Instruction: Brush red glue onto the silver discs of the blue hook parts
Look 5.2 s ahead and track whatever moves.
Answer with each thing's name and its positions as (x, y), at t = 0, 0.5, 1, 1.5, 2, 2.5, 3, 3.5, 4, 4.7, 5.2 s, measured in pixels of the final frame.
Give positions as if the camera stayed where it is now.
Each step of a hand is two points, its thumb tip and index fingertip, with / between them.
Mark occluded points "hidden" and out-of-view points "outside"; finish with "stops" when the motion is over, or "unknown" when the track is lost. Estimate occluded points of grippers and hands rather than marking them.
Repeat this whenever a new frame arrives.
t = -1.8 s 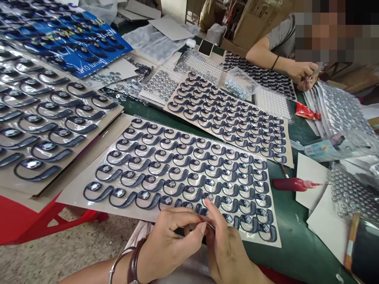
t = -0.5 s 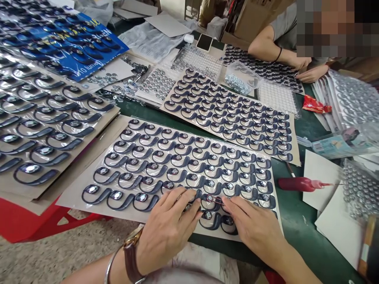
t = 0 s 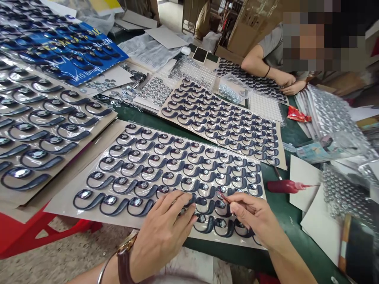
metal tweezers: (238, 204) (242, 201) (241, 200) (219, 204) (215, 203) (214, 202) (212, 202) (226, 206) (239, 192) (184, 157) (119, 160)
left hand: (192, 216)/(197, 208) (189, 216)/(196, 209) (190, 217)/(196, 209) (193, 217)/(198, 208) (196, 216)/(200, 207) (195, 216)/(200, 206) (196, 215)/(201, 203) (213, 212)/(211, 200) (193, 186)/(205, 169) (179, 167)/(181, 162) (133, 168)/(142, 171)
right hand: (232, 204)/(225, 203) (236, 198)/(229, 201) (235, 198)/(228, 201) (232, 211)/(222, 202) (226, 211)/(217, 201) (230, 211)/(218, 202) (230, 217)/(221, 213) (239, 217)/(228, 201) (268, 211)/(250, 194) (251, 184)/(242, 174) (255, 192)/(248, 182)

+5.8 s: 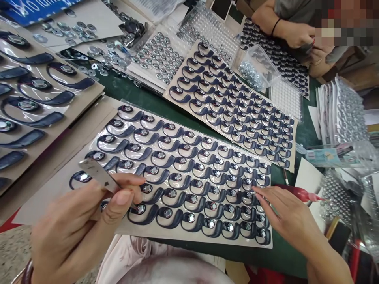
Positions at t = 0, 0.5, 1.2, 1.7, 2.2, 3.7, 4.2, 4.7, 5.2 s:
metal tweezers: (108, 181) (137, 198) (182, 224) (205, 225) (224, 224) (195, 219) (220, 193) (231, 171) (229, 174)
red glue squeeze bottle: (296, 193) (296, 193) (296, 193) (296, 193) (296, 193) (302, 187) (314, 147) (277, 124) (256, 132)
right hand: (261, 201)/(254, 190) (294, 202)/(283, 179) (293, 184)/(290, 186) (297, 186)/(291, 187) (298, 187)/(291, 186) (297, 185)/(290, 184) (291, 146)/(300, 138) (263, 123)/(259, 124) (242, 134)/(241, 131)

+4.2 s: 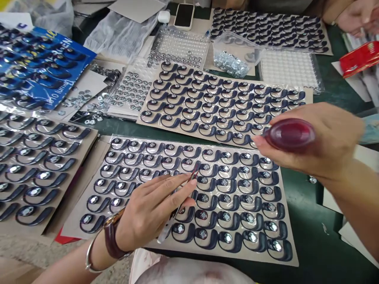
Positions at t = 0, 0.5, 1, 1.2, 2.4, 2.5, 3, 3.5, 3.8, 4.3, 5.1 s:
metal tweezers: (177, 207) (193, 183) (201, 183) (203, 185) (202, 184) (202, 184) (201, 182) (196, 172) (190, 169) (183, 148) (190, 202)
red glue squeeze bottle: (289, 136) (238, 127) (228, 137) (226, 139) (227, 137) (228, 137) (227, 136) (229, 136) (227, 138) (225, 143) (227, 152)
left hand: (187, 201)/(197, 185) (202, 175)/(208, 165) (205, 176)/(212, 166) (205, 177)/(213, 167) (207, 175)/(213, 166) (208, 175)/(213, 166) (208, 175)/(214, 166) (203, 168)/(212, 162) (197, 165)/(209, 158) (194, 149)/(202, 146) (200, 190)/(206, 182)
right hand: (263, 140)/(277, 126) (225, 122)/(224, 123) (214, 137)/(215, 133) (213, 138)/(213, 134) (215, 135)/(216, 134) (216, 134)/(217, 133) (217, 132)/(218, 134) (218, 133)/(220, 140) (217, 134)/(220, 141) (212, 142)/(216, 140) (214, 154)/(215, 147)

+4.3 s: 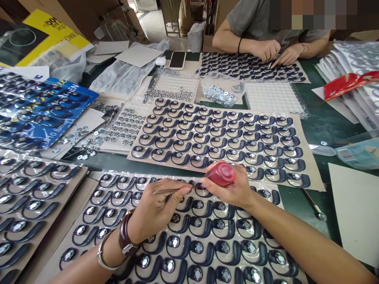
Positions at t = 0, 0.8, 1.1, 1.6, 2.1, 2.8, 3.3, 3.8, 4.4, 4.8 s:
metal tweezers: (173, 191) (179, 265) (179, 269) (180, 277) (180, 270) (177, 260) (168, 236) (168, 233) outside outside
red glue squeeze bottle: (220, 175) (221, 188) (218, 190) (219, 189) (221, 187) (224, 188) (221, 192) (227, 191) (219, 211) (219, 213)
left hand: (184, 192)/(193, 188) (192, 244)/(198, 234) (192, 251)/(199, 238) (190, 251)/(199, 237) (189, 248)/(199, 236) (190, 245)/(200, 234) (181, 229)/(192, 223) (181, 229)/(190, 225) (189, 280)/(196, 263) (189, 282)/(195, 265)
right hand: (203, 182)/(208, 179) (207, 196)/(207, 187) (203, 199)/(204, 190) (205, 196)/(206, 191) (208, 192)/(210, 192) (209, 192)/(212, 195) (207, 200)/(209, 201) (217, 213)/(216, 204) (205, 220)/(206, 208) (202, 222)/(206, 216)

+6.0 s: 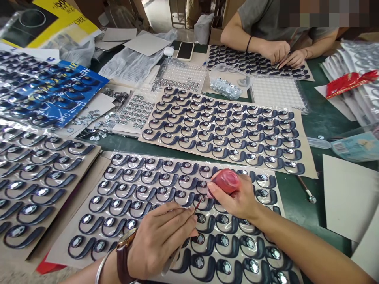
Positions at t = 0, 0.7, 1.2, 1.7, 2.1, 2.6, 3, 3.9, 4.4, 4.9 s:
metal tweezers: (180, 244) (171, 215) (172, 221) (182, 281) outside outside outside (169, 251) (167, 250) outside
red glue squeeze bottle: (224, 182) (223, 186) (241, 180) (226, 205) (224, 208) (227, 205) (228, 203) (227, 213) (233, 211) (280, 273)
left hand: (190, 232)/(200, 222) (184, 211)/(194, 208) (185, 218)/(195, 214) (194, 268)/(200, 251) (194, 273)/(201, 256) (194, 271)/(200, 256) (193, 270)/(200, 254) (183, 242)/(194, 239) (184, 241)/(194, 238) outside
right hand: (211, 187)/(212, 189) (208, 193)/(210, 193) (229, 200)/(226, 192) (211, 215)/(212, 203) (207, 218)/(212, 211) (212, 212)/(214, 207) (213, 210)/(216, 210) (209, 223)/(214, 217) (222, 238)/(218, 215) (259, 274)/(259, 265)

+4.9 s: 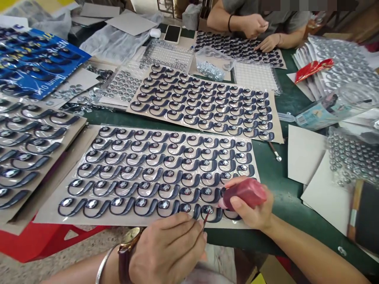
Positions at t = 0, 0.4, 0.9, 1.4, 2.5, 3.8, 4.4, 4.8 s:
metal tweezers: (203, 229) (204, 235) (204, 233) (204, 231) (204, 231) (183, 233) (200, 219) (203, 211)
red glue squeeze bottle: (244, 194) (235, 200) (237, 199) (239, 197) (244, 197) (241, 209) (242, 172) (234, 178)
left hand: (201, 256)/(206, 238) (207, 255)/(211, 239) (206, 253)/(211, 237) (206, 252)/(210, 237) (206, 249)/(211, 237) (196, 224)/(209, 222) (203, 228)/(210, 217) (207, 223)/(211, 213)
right hand: (229, 199)/(229, 193) (220, 209)/(224, 198) (221, 206)/(229, 198) (223, 203)/(229, 198) (228, 204)/(234, 200) (222, 217)/(225, 200) (227, 178)/(229, 172) (218, 187)/(221, 176)

